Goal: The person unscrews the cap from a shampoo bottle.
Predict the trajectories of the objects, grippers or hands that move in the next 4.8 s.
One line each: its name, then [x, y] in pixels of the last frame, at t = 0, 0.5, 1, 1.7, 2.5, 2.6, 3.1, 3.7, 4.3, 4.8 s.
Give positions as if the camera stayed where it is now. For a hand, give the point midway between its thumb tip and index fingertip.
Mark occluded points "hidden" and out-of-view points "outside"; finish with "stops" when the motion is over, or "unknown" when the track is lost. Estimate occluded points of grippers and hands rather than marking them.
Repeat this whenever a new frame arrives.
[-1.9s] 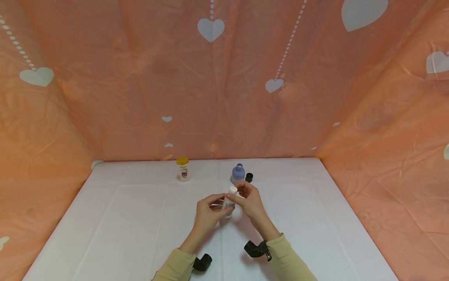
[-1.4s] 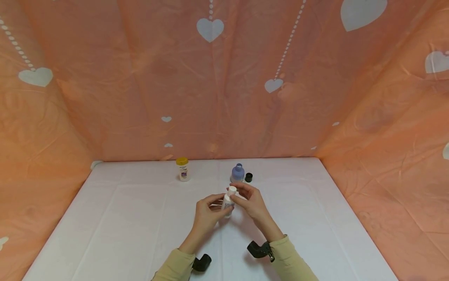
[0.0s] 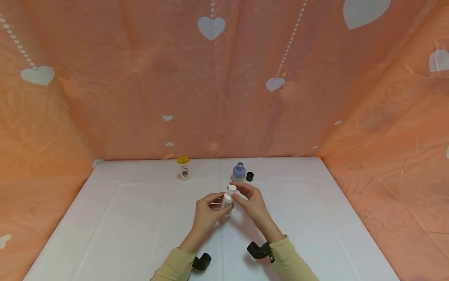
small white bottle: [228, 202] [229, 202] [228, 202] [228, 202] [228, 203] [229, 203] [227, 203] [227, 201] [230, 197] [235, 190]
white bottle cap: [232, 189] [233, 188] [233, 188] [232, 188] [233, 189] [234, 189] [235, 189] [237, 191] [250, 189] [258, 186]
left hand: [227, 201] [227, 200] [228, 200] [227, 200] [227, 201] [227, 202] [226, 201] [225, 201] [229, 197] [234, 191]
right hand: [228, 189] [228, 190] [228, 191] [226, 190] [227, 192] [227, 192] [228, 190] [232, 192] [244, 188] [253, 187]

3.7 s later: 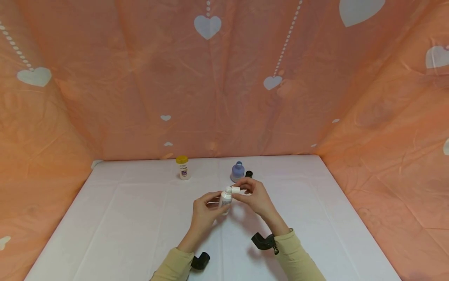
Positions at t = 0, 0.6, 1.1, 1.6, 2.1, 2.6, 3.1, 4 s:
small white bottle: [225, 200] [229, 196] [233, 189] [236, 185] stops
white bottle cap: [236, 190] [248, 187] [256, 185] [255, 183] [253, 184] stops
left hand: [224, 200] [227, 196] [232, 190] [236, 186] [236, 185] [238, 184] [234, 186] [213, 185]
right hand: [230, 191] [243, 187] [252, 186] [251, 184] [250, 185] [250, 186] [250, 186] [256, 179]

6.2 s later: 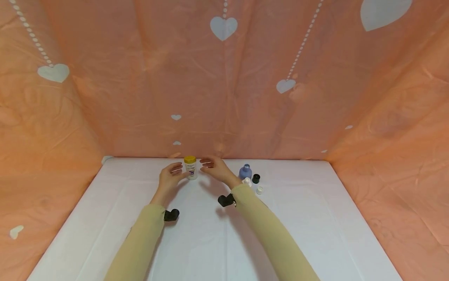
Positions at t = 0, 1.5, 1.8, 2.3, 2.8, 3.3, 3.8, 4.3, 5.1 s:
cream shampoo bottle with label: [191, 170] [201, 180] [208, 186] [220, 191] [229, 199] [234, 211] [237, 220] [235, 208] [233, 203]
yellow bottle cap: [190, 159] [201, 167] [209, 174] [224, 179] [235, 186] [240, 196] [245, 205] [241, 195] [240, 191]
left hand: [183, 168] [200, 175] [209, 181] [220, 190] [228, 199] [234, 209] [237, 216] [234, 205] [232, 202]
right hand: [198, 163] [199, 169] [206, 175] [219, 180] [230, 189] [235, 198] [240, 207] [238, 191] [238, 192]

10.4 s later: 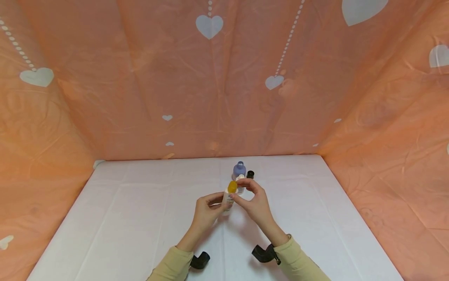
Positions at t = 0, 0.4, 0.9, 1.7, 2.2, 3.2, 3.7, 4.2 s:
cream shampoo bottle with label: [227, 201] [229, 203] [231, 204] [231, 206] [231, 201] [240, 196] stops
yellow bottle cap: [232, 187] [234, 189] [235, 191] [242, 187] [264, 188] [257, 200] stops
left hand: [227, 200] [228, 202] [228, 203] [229, 205] [231, 200] [238, 194] stops
right hand: [230, 189] [230, 190] [229, 192] [237, 187] [257, 188] [255, 198] stops

